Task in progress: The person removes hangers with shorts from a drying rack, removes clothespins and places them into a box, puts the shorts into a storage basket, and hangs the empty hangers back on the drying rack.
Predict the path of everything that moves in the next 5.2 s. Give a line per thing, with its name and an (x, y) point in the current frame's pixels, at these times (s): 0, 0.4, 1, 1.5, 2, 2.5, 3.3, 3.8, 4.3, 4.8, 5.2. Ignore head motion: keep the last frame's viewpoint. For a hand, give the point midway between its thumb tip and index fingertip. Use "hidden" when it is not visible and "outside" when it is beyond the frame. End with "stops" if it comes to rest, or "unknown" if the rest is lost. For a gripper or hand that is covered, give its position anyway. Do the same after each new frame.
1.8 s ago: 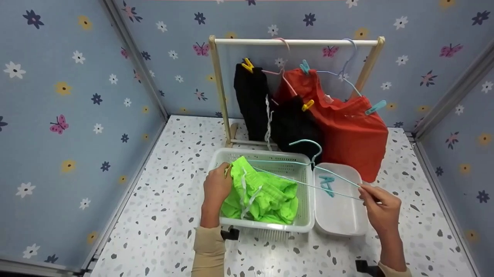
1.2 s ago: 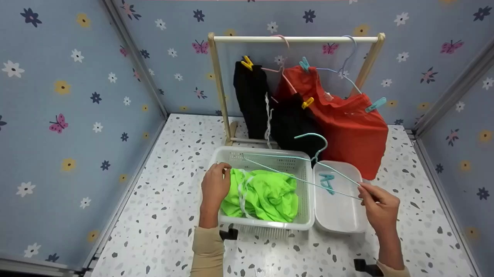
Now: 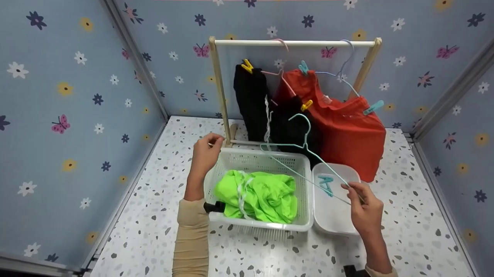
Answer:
mint green hanger: (303, 162) (298, 158) (276, 143) (262, 111) (240, 82) (234, 79) (229, 85) (225, 92) (217, 93) stops
left hand: (218, 136) (212, 111) (212, 88) (212, 75) (215, 78) stops
right hand: (342, 182) (329, 186) (299, 178) (281, 152) (254, 125) (240, 114) (232, 116) (228, 127) (238, 130) (270, 122) (304, 113)

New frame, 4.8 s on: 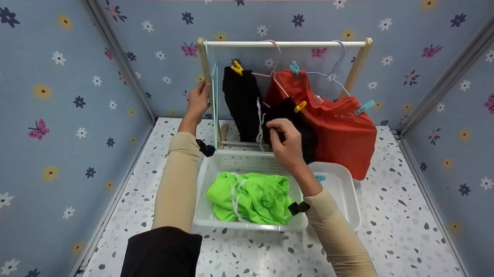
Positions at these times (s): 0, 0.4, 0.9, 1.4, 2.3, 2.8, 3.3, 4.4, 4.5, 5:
black shorts with white drawstring: (264, 112) (264, 112) (267, 114) (271, 115) (276, 115) (277, 122) (278, 139) (259, 166) (257, 167) (252, 185)
pink hanger: (273, 78) (273, 78) (273, 79) (274, 78) (282, 70) (287, 68) (289, 80) (270, 116) (269, 119) (261, 144)
yellow clothespin: (300, 106) (300, 106) (299, 108) (300, 109) (320, 100) (334, 104) (339, 114) (325, 138) (322, 141) (313, 158)
yellow clothespin: (237, 68) (237, 68) (237, 68) (242, 69) (240, 63) (231, 62) (228, 77) (205, 121) (205, 123) (197, 151)
left hand: (203, 79) (204, 80) (203, 80) (204, 80) (204, 79) (205, 80) (205, 80) (165, 133) (165, 135) (168, 146)
right hand: (264, 124) (297, 113) (292, 114) (293, 115) (311, 108) (323, 115) (326, 126) (313, 148) (311, 151) (302, 166)

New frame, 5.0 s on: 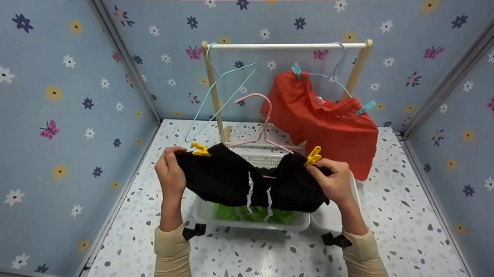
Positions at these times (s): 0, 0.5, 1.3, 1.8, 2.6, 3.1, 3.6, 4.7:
black shorts with white drawstring: (253, 182) (254, 189) (252, 196) stops
pink hanger: (262, 142) (259, 150) (264, 165) (263, 166) (262, 166) stops
yellow clothespin: (313, 156) (305, 164) (302, 181) (300, 182) (304, 182) (310, 177) (323, 170) (320, 171)
yellow clothespin: (201, 150) (203, 159) (210, 171) (210, 175) (211, 177) stops
left hand: (172, 145) (174, 161) (181, 170) (182, 175) (183, 178) stops
right hand: (303, 165) (295, 172) (293, 175) (296, 174) (303, 175) (309, 170) (322, 161) (310, 166)

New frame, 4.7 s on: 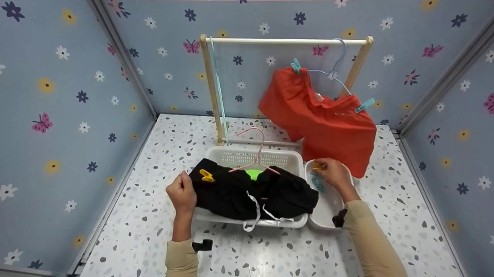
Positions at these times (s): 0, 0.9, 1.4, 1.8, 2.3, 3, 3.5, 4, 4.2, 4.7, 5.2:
pink hanger: (257, 164) (257, 164) (257, 164) (257, 164) (261, 164) (279, 167) stops
yellow clothespin: (207, 176) (207, 176) (207, 176) (207, 177) (208, 178) (224, 179) (229, 182) (232, 185) (233, 184) (236, 180) (240, 179)
left hand: (179, 177) (180, 178) (180, 178) (179, 180) (180, 180) (191, 181) (196, 182) stops
right hand: (308, 163) (311, 167) (312, 159) (320, 152) (294, 162) (236, 177) (223, 181) (222, 183) (224, 182) (233, 174) (236, 172)

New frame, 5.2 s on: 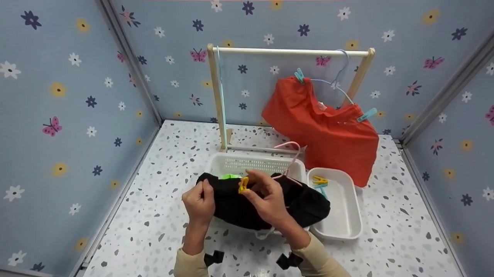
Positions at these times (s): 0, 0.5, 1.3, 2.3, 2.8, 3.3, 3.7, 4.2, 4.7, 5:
pink hanger: (286, 175) (282, 173) (278, 172) stops
yellow clothespin: (243, 185) (276, 186) (335, 176) (332, 164) (323, 170) (320, 174) stops
right hand: (239, 178) (270, 183) (331, 173) (324, 162) (315, 168) (311, 173) (310, 175) (311, 174) (316, 168) (317, 163)

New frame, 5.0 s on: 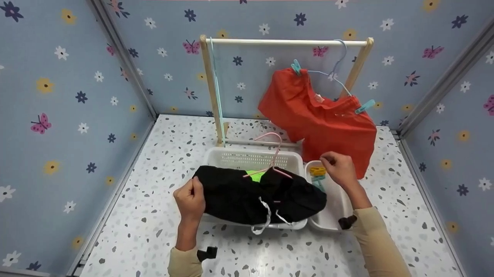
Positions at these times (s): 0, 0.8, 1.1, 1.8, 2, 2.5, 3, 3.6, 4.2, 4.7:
black shorts with white drawstring: (259, 196) (257, 196) (257, 196) (253, 195) (248, 195) (243, 198) (237, 197) (233, 193) stops
pink hanger: (272, 168) (272, 168) (272, 170) (263, 164) (257, 165) (237, 169) (228, 168) (208, 161) (198, 157) (206, 154)
left hand: (191, 184) (189, 185) (191, 185) (210, 178) (215, 178) (212, 178) (201, 177) (184, 171) (176, 169) (182, 166)
right hand: (314, 156) (297, 184) (293, 184) (290, 176) (285, 174) (266, 173) (264, 175) (285, 166) (288, 164) (292, 167)

